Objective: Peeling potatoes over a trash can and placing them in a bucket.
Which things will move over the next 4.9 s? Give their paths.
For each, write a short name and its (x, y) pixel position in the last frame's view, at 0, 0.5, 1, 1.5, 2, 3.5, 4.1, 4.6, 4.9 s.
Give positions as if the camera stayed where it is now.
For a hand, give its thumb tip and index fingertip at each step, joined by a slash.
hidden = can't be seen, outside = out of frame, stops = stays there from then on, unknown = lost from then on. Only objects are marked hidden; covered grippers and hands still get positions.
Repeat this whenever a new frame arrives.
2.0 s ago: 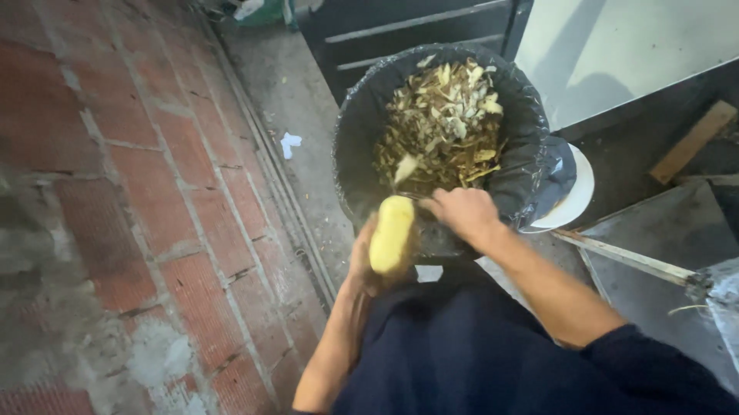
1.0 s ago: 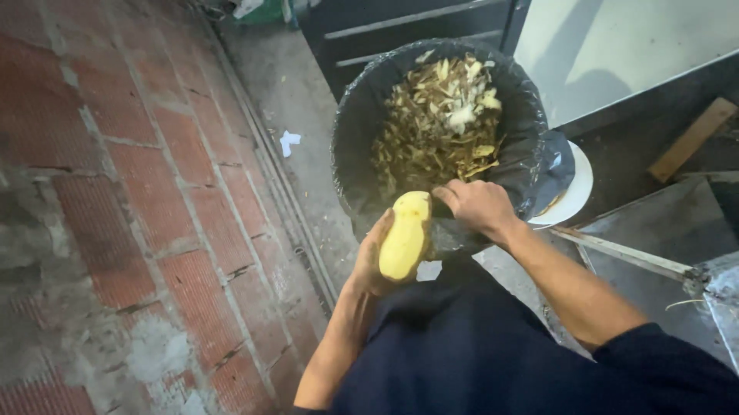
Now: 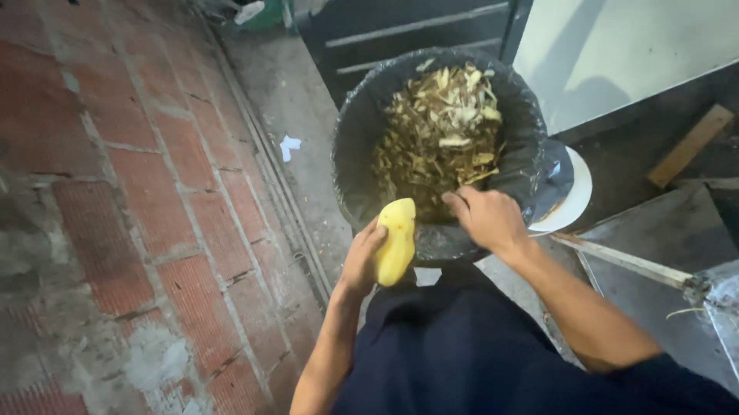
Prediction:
large oblong potato: (395, 241) (386, 221) (389, 224) (385, 215) (390, 216) (385, 221) (385, 236) (376, 222) (387, 235)
metal vegetable peeler: (448, 201) (427, 226) (420, 210) (415, 210) (419, 212) (412, 212) (425, 203) (399, 251) (430, 201)
left hand: (383, 224)/(400, 208) (366, 205)/(390, 200) (374, 207)/(398, 207) (364, 199)/(389, 198) (365, 199)/(397, 202) (361, 203)/(389, 206) (367, 214)/(403, 220) (351, 203)/(386, 205) (368, 207)/(399, 210)
right hand: (440, 201)/(457, 205) (429, 223)/(441, 216) (422, 212)/(433, 207) (417, 231)/(436, 224) (422, 222)/(436, 216) (412, 228)/(427, 218) (431, 210)/(442, 213) (409, 254)/(423, 241) (427, 212)/(445, 211)

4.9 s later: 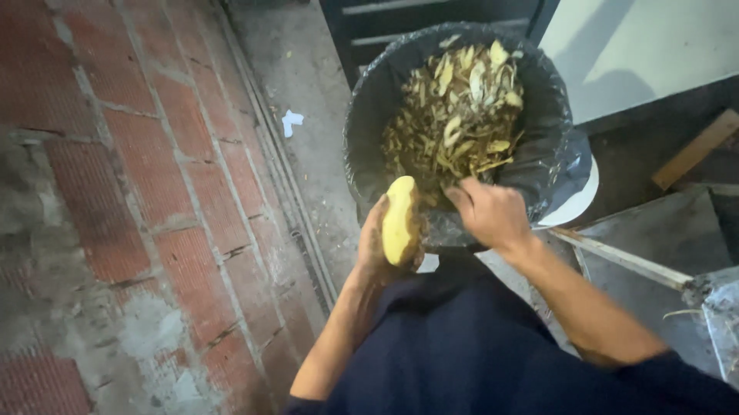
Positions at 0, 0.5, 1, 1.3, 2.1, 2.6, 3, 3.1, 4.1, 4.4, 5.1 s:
large oblong potato: (401, 220) (397, 216) (403, 221) (399, 209) (398, 214) (398, 217) (398, 229) (393, 220) (399, 224) (396, 230) (418, 225)
metal vegetable peeler: (447, 188) (450, 188) (451, 181) (425, 217) (424, 211) (423, 208) (445, 181) (448, 179) (432, 206) (441, 196) (461, 194)
left hand: (383, 190)/(415, 195) (383, 197)/(413, 198) (381, 198)/(414, 198) (376, 192)/(408, 193) (377, 194)/(406, 190) (377, 198)/(406, 199) (375, 202)/(406, 207) (375, 203)/(406, 205) (380, 202)/(412, 206) (384, 211)/(412, 216) (401, 202)/(431, 204)
right hand: (443, 199)/(461, 199) (449, 196)/(468, 198) (445, 191)/(464, 192) (427, 233)/(443, 223) (427, 223)/(447, 219) (428, 226)/(440, 216) (435, 191)/(459, 191) (445, 187)/(463, 186) (445, 202)/(457, 201) (445, 208)/(459, 207) (459, 207)/(464, 197)

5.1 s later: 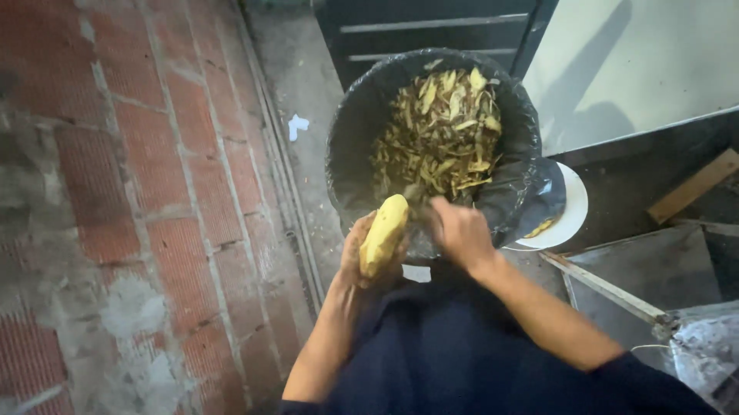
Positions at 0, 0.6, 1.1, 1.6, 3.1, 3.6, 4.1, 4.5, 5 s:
large oblong potato: (383, 235) (408, 225) (383, 231) (368, 190) (359, 230) (378, 255) (380, 224) (381, 215) (377, 201)
metal vegetable peeler: (425, 210) (438, 199) (407, 220) (395, 187) (417, 216) (428, 227) (416, 193) (404, 207) (419, 190)
left hand: (370, 212)/(398, 217) (391, 242)/(384, 215) (402, 249)/(389, 227) (358, 213)/(352, 175) (362, 230)/(378, 218) (380, 262)/(388, 231) (391, 240)/(389, 223) (386, 248)/(368, 220) (369, 224)/(361, 187)
right hand: (420, 221)/(429, 213) (443, 193)/(433, 224) (405, 227)/(421, 224) (395, 205)/(409, 206) (411, 224)/(420, 225) (425, 221)/(438, 224) (421, 213)/(434, 216) (408, 223)/(428, 224) (416, 210)/(432, 210)

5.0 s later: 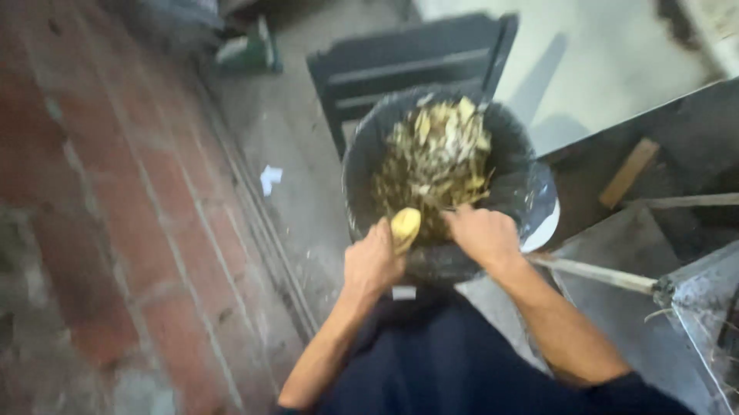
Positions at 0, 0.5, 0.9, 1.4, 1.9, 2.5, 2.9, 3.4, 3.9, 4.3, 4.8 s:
large oblong potato: (404, 228) (385, 211) (386, 219) (389, 229) (384, 238) (434, 251) (583, 294) hidden hidden hidden hidden
metal vegetable peeler: (441, 210) (469, 232) (451, 235) (449, 226) (432, 220) (518, 307) (597, 406) outside outside outside outside
smaller brown potato: hidden hidden hidden hidden hidden hidden hidden hidden hidden outside (672, 338)
left hand: (401, 251)/(385, 218) (369, 210)/(390, 193) (406, 238)/(384, 211) (393, 238)/(380, 212) (369, 213)/(397, 235) (441, 271)/(438, 236) (578, 310)/(569, 279) outside outside outside (686, 346)/(674, 319)
right hand: (444, 229)/(456, 225) (469, 231)/(474, 234) (441, 240)/(449, 231) (447, 226)/(460, 239) (430, 230)/(440, 235) (522, 310)/(528, 326) (604, 414)/outside outside outside outside outside

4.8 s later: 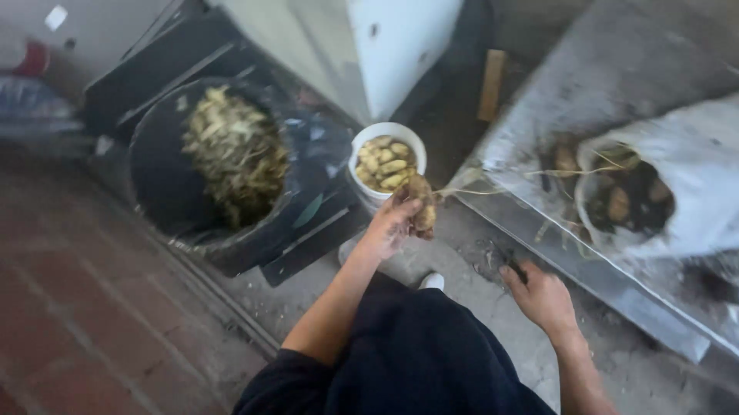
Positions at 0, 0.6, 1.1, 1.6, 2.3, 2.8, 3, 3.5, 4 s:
metal vegetable peeler: (513, 265) (234, 215) (208, 187) (230, 174) (225, 176) (223, 205) (239, 181) (225, 186) (223, 197)
smaller brown potato: (418, 204) (227, 203) (202, 210) (206, 213) (209, 214) (204, 221) (192, 228) (195, 222) (173, 227)
left hand: (418, 204)/(423, 188) (209, 195)/(227, 196) (187, 207)/(207, 208) (187, 206)/(209, 197) (189, 208)/(210, 200) (182, 215)/(207, 213) (165, 226)/(195, 212) (173, 214)/(199, 210) (156, 210)/(178, 212)
right hand: (504, 272)/(515, 274) (236, 224)/(248, 213) (209, 194)/(226, 186) (228, 176)/(244, 176) (223, 183)/(239, 179) (220, 200)/(237, 194) (231, 185)/(247, 179) (219, 194)/(239, 190) (218, 206)/(231, 204)

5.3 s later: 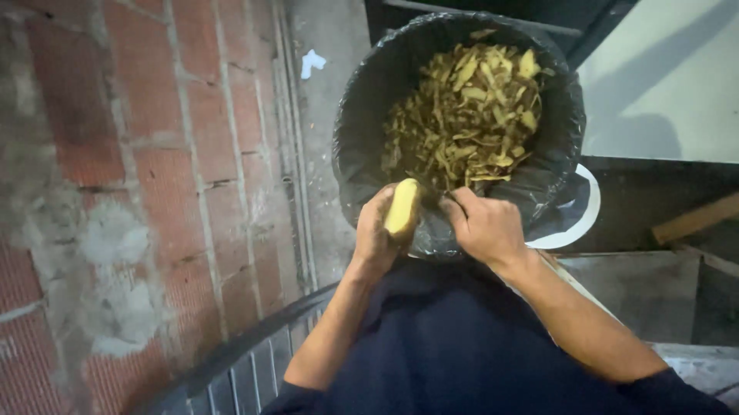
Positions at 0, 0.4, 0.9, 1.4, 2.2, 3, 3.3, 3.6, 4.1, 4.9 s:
metal vegetable peeler: (442, 198) (446, 194) (422, 196) (445, 185) (393, 199) (414, 220) (419, 223) (431, 179) (432, 164) (378, 197)
smaller brown potato: (403, 209) (406, 209) (394, 213) (379, 183) (367, 179) (389, 202) (383, 203) (380, 210) (369, 182) (379, 163)
left hand: (387, 190)/(411, 187) (395, 197)/(410, 189) (381, 202)/(390, 188) (367, 162)/(382, 162) (358, 158)/(375, 182) (367, 184)/(398, 187) (355, 186)/(394, 184) (358, 194)/(393, 199) (356, 168)/(380, 178) (366, 141)/(382, 171)
right hand: (445, 198)/(459, 200) (444, 202)/(461, 201) (444, 203)/(452, 204) (422, 193)/(439, 200) (386, 206)/(400, 212) (415, 213)/(432, 211) (420, 221)/(432, 214) (423, 190)/(440, 191) (421, 180)/(436, 186) (387, 198)/(403, 196)

